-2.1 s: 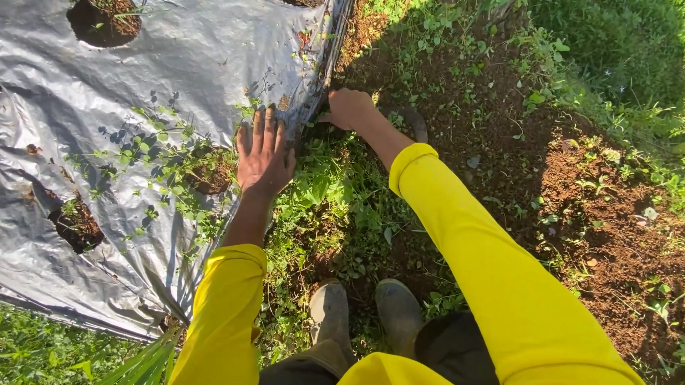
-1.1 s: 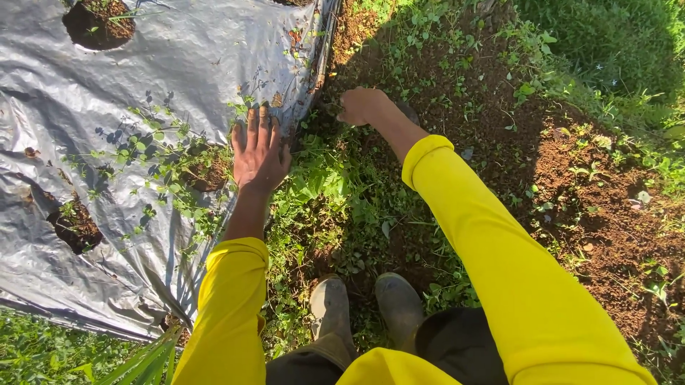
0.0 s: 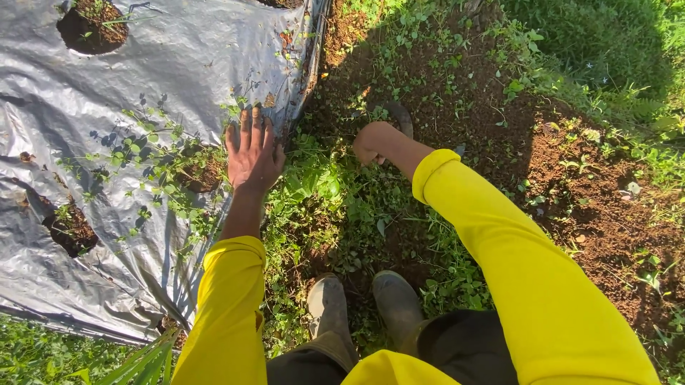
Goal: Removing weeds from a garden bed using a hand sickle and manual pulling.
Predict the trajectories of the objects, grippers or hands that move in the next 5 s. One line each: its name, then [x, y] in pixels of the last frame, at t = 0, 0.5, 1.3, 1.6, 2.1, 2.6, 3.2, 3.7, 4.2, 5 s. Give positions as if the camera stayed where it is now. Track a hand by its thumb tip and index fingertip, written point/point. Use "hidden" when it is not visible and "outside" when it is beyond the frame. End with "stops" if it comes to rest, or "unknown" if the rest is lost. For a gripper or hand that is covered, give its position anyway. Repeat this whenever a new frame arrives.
right hand: [363, 161]/[371, 161] [301, 135]/[310, 107] [348, 116]/[353, 123] [343, 106]/[353, 118] [336, 115]/[349, 115] [359, 113]/[372, 120] [348, 116]/[357, 120] [344, 128]/[343, 130] [349, 186]/[364, 183] [426, 173]/[447, 168]

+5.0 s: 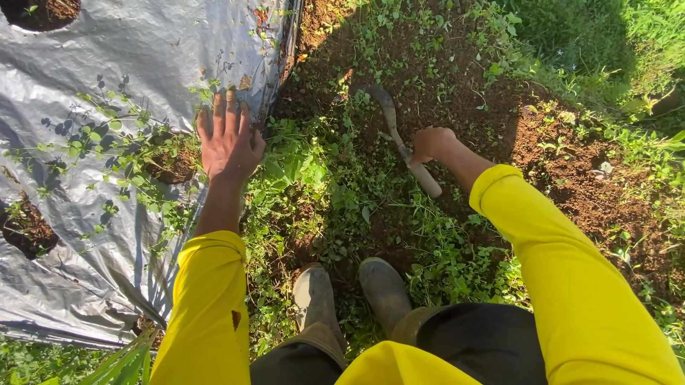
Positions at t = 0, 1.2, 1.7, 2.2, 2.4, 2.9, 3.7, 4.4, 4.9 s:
curved hand sickle: [396, 137] [419, 84] [377, 137] [369, 139] [376, 128] [369, 160] [368, 142] [367, 123] [363, 135]
left hand: [258, 134]/[246, 106] [309, 172]/[310, 152] [309, 178]/[312, 153] [308, 178]/[312, 153] [307, 179]/[311, 154] stops
right hand: [408, 158]/[428, 153] [401, 142]/[404, 125] [405, 170]/[407, 157] [399, 179]/[398, 158] [404, 166]/[405, 147] [400, 190]/[397, 168] [400, 174]/[401, 153] [395, 165]/[395, 144] [397, 170]/[397, 147]

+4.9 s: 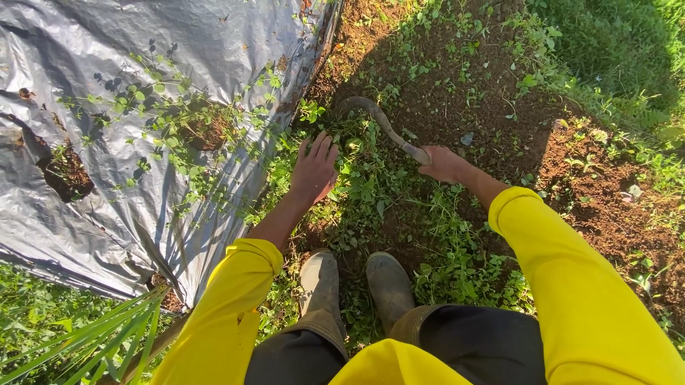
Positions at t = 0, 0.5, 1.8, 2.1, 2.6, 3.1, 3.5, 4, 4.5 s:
curved hand sickle: [389, 130] [392, 133] [392, 129] [412, 89] [402, 124] [372, 144] [379, 144] [380, 117] [398, 106]
left hand: [330, 169]/[334, 147] [330, 170]/[333, 149] [329, 171]/[333, 151] [330, 172]/[334, 151] [331, 173]/[333, 153] [331, 172]/[334, 156] [315, 136]/[316, 113] [299, 125]/[307, 124] [296, 124]/[300, 122]
right hand: [418, 168]/[421, 145] [424, 169]/[424, 148] [426, 165]/[425, 143] [428, 141]/[433, 121] [428, 163]/[428, 144] [402, 180]/[403, 158] [406, 171]/[407, 151] [405, 164]/[408, 142] [411, 154]/[418, 131]

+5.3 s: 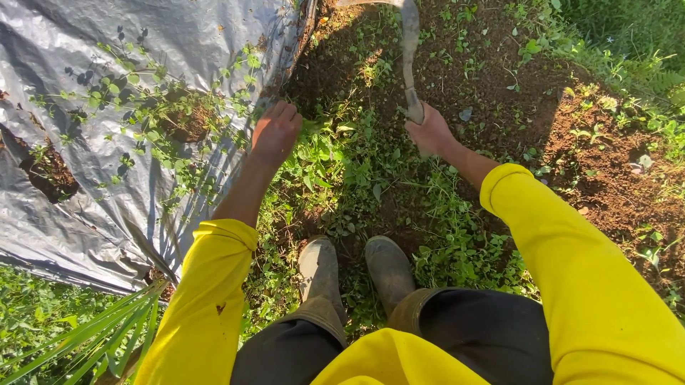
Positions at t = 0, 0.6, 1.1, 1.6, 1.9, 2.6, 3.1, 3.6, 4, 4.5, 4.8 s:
curved hand sickle: [409, 66] [372, 93] [364, 129] [341, 117] [324, 108] [324, 108] [324, 108] hidden hidden hidden hidden
left hand: [292, 121]/[293, 122] [315, 171]/[320, 161] [299, 174]/[304, 152] [79, 124]/[55, 115] [93, 116]/[65, 104] [105, 117]/[76, 106] stops
right hand: [408, 127]/[415, 103] [397, 148]/[396, 126] [391, 160]/[405, 134] [260, 119]/[255, 82] [209, 142]/[204, 70] [224, 119]/[223, 101] [209, 121]/[228, 98] [234, 120]/[242, 116] [226, 119]/[233, 112] [184, 121]/[204, 93] [210, 115]/[205, 89]

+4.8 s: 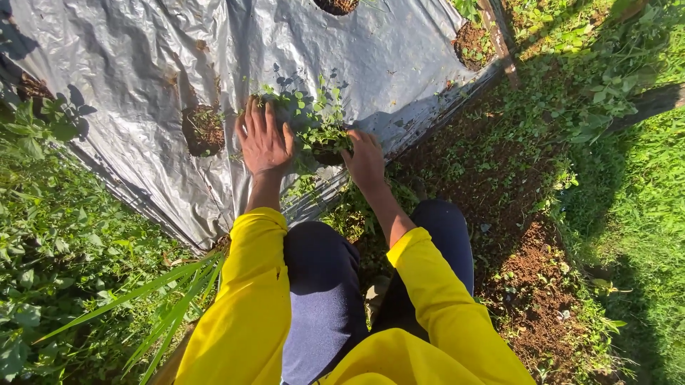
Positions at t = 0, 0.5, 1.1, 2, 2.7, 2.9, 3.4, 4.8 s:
sprawling leafy weed bunch: [318, 126] [319, 134] [302, 163] [321, 131] [321, 133] [321, 133] [319, 137] [326, 137]
right hand: [339, 149]/[348, 131] [346, 145]/[347, 136] [315, 185]/[314, 173] [354, 148]/[352, 134] [359, 146]/[353, 139] [359, 148]/[354, 141] [329, 162]/[344, 145] [312, 163]/[341, 129]

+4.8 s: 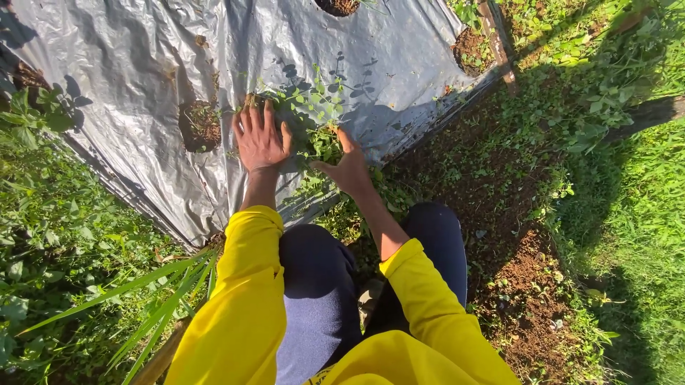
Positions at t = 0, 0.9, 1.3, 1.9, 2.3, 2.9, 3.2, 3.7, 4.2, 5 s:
curved hand sickle: hidden hidden [436, 233] [436, 233] [436, 233] [436, 233] [424, 223] [435, 228] [457, 208] [448, 220]
sprawling leafy weed bunch: [322, 137] [391, 224] [407, 232] [392, 229] [416, 238] [413, 217] stops
thin leafy weed sprig: [333, 139] [333, 139] [333, 139] [351, 156] [424, 231] [423, 239] hidden hidden hidden hidden
left hand: [283, 124]/[268, 101] [279, 126]/[266, 107] [286, 129]/[284, 123] [331, 173]/[338, 164] [401, 223]/[415, 215] [391, 224]/[403, 200] [397, 215]/[411, 192] [384, 182]/[391, 172] [378, 194]/[387, 187] [392, 189]/[396, 185]
right hand: [308, 162]/[338, 129] [398, 206]/[399, 192] [417, 216]/[417, 200] [397, 202]/[396, 206] [425, 203]/[422, 204] [442, 214]/[440, 201] [436, 244]/[439, 225] [439, 255]/[451, 238] [445, 247]/[457, 233] [437, 252]/[440, 243]

